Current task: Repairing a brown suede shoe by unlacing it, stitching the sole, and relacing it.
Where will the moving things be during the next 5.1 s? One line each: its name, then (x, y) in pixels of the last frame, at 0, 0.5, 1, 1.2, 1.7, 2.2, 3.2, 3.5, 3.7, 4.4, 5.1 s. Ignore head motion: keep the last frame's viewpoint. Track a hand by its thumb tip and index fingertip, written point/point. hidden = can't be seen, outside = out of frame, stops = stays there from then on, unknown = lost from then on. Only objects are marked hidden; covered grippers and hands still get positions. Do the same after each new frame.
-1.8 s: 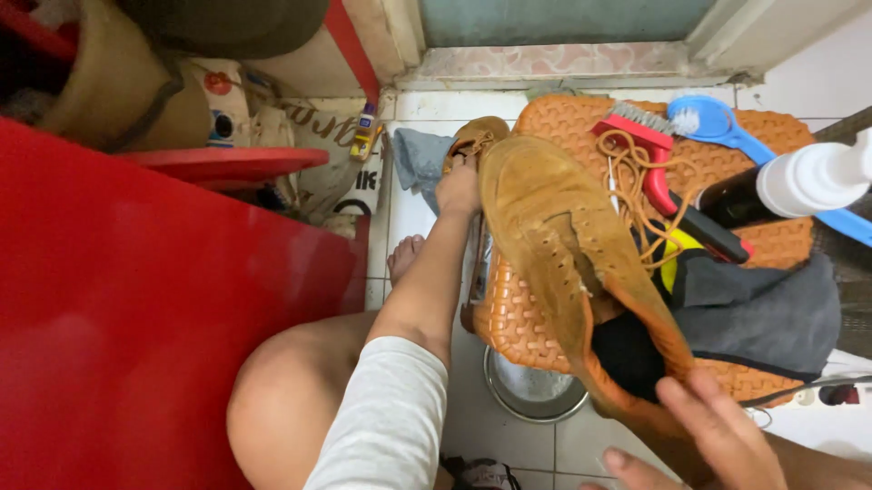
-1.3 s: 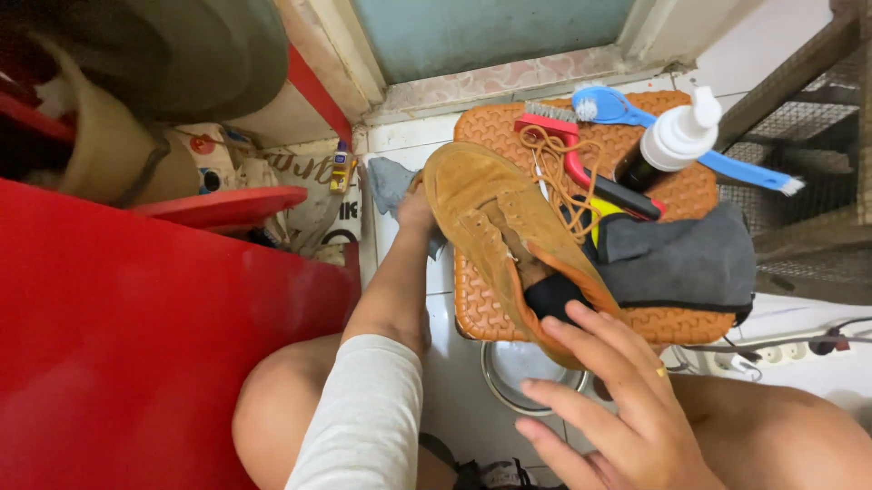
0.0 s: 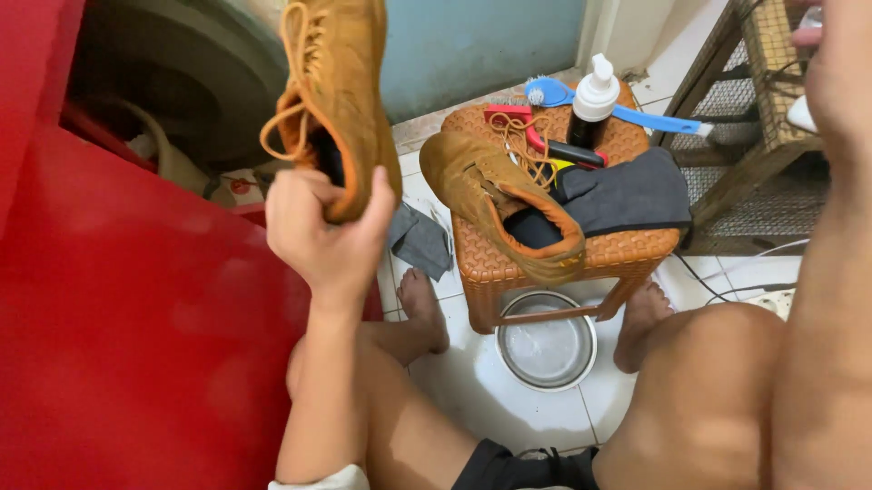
brown suede shoe with laces: (334, 102) (453, 121) (357, 197) (350, 192) (355, 200) (339, 195) (358, 189) (344, 192) (341, 193) (350, 192) (328, 195)
tan shoelace: (297, 82) (458, 107) (385, 198) (385, 197) (433, 201) (409, 212) (424, 222) (433, 226) (440, 229) (459, 233) (419, 224)
left hand: (374, 169)/(335, 213) (482, 274)/(457, 266) (312, 224)/(373, 182) (340, 231)/(369, 188) (347, 231)/(364, 193) (329, 227)/(340, 186) (370, 245)/(363, 189) (361, 247)/(348, 190) (362, 257)/(343, 191) (373, 273)/(339, 201) (346, 259)/(328, 197)
right hand: (815, 9)/(801, 3) (465, 201)/(497, 92) (423, 259)/(403, 174) (450, 224)/(429, 195) (509, 150)/(531, 168) (481, 188)/(473, 236) (446, 228)/(444, 222) (466, 236)/(455, 231) (479, 241)/(468, 232) (490, 238)/(487, 232) (443, 222)/(437, 218)

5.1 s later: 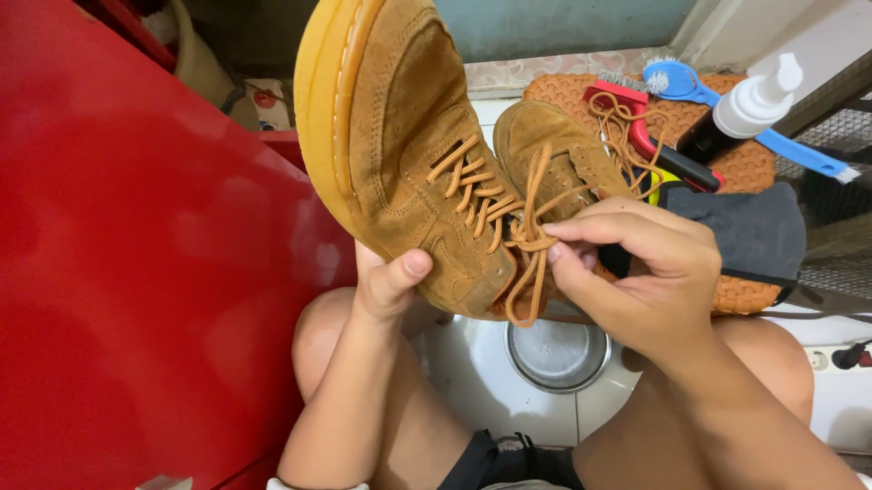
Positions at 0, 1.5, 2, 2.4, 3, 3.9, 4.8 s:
brown suede shoe with laces: (413, 163) (374, 159) (392, 163) (403, 167) (317, 147) (404, 170) (398, 167)
tan shoelace: (525, 231) (487, 224) (492, 216) (509, 213) (410, 138) (493, 234) (502, 220)
left hand: (422, 255)/(408, 163) (381, 230)/(379, 145) (405, 235)/(395, 153) (404, 237)/(399, 152) (293, 147)/(302, 123) (393, 211)/(410, 154) (385, 192)/(399, 151)
right hand: (557, 237)/(554, 232) (486, 292)/(504, 274) (515, 253)/(524, 250) (632, 176)/(630, 182) (856, 150)/(835, 155) (554, 281)/(578, 307) (611, 274)/(604, 263)

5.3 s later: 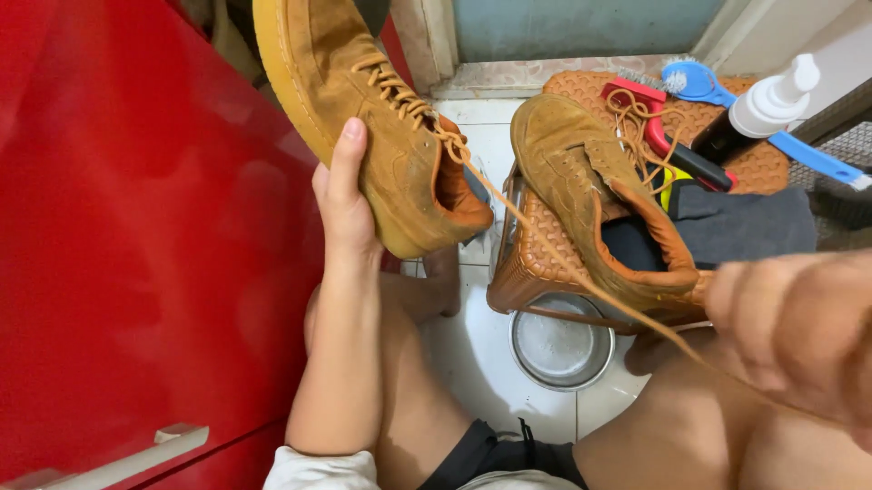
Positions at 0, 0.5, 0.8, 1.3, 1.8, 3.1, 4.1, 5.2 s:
brown suede shoe with laces: (371, 122) (449, 149) (449, 154) (442, 154) (465, 162) (504, 161) (541, 416) (468, 342)
tan shoelace: (452, 147) (518, 179) (514, 177) (549, 228) (565, 243) (573, 193) outside (490, 361)
left hand: (353, 127)/(369, 106) (447, 189)/(455, 144) (443, 182)/(453, 140) (445, 213)/(437, 145) (466, 237)/(454, 170) (477, 211)/(485, 111) (519, 482)/(527, 398) (405, 352)/(473, 312)
right hand: (854, 413)/(840, 398) (543, 230)/(547, 230) (550, 244)/(550, 243) (600, 279)/(612, 279) (645, 289)/(633, 290) unknown

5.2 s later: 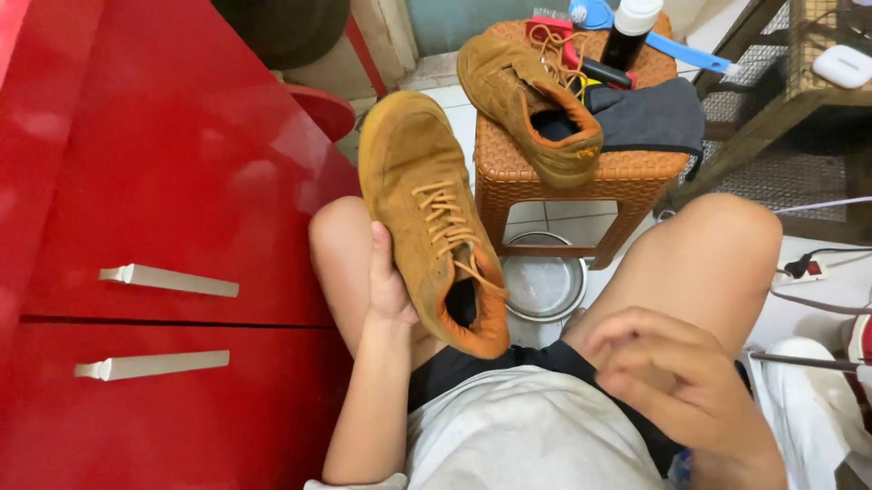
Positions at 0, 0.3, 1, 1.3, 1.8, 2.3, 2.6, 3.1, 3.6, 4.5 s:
brown suede shoe with laces: (429, 218) (463, 231) (476, 246) (484, 251) (445, 254) (442, 263) (450, 269) (458, 268) stops
tan shoelace: (450, 231) (484, 243) (499, 262) (507, 259) (464, 256) (456, 283) (462, 288) (472, 287) (475, 284) (465, 279)
left hand: (379, 224)/(433, 199) (424, 233)/(481, 224) (446, 231)/(482, 227) (459, 230)/(494, 238) (421, 250)/(404, 233) (452, 306)/(448, 282) (450, 305)/(444, 290) (453, 301)/(450, 287) (449, 308)/(451, 284) (461, 305)/(444, 301)
right hand: (616, 378)/(604, 389) (509, 287)/(505, 260) (505, 283)/(519, 257) (520, 277)/(529, 266) (481, 265)/(488, 264) (471, 299)/(477, 294) (488, 289)/(486, 303) (503, 278)/(511, 306) (563, 231)/(594, 267) (473, 311)/(467, 290)

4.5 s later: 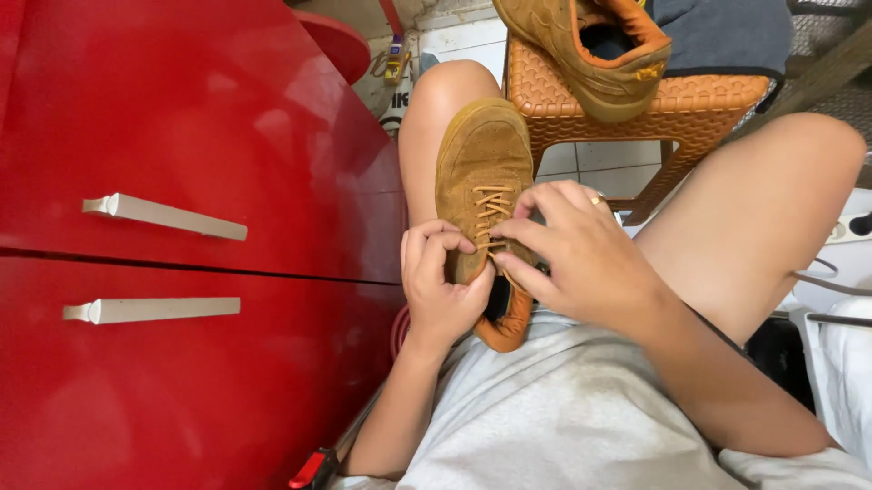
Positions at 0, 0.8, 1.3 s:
right hand: (500, 260)/(494, 237) (515, 220)/(531, 243) (513, 206)/(514, 207)

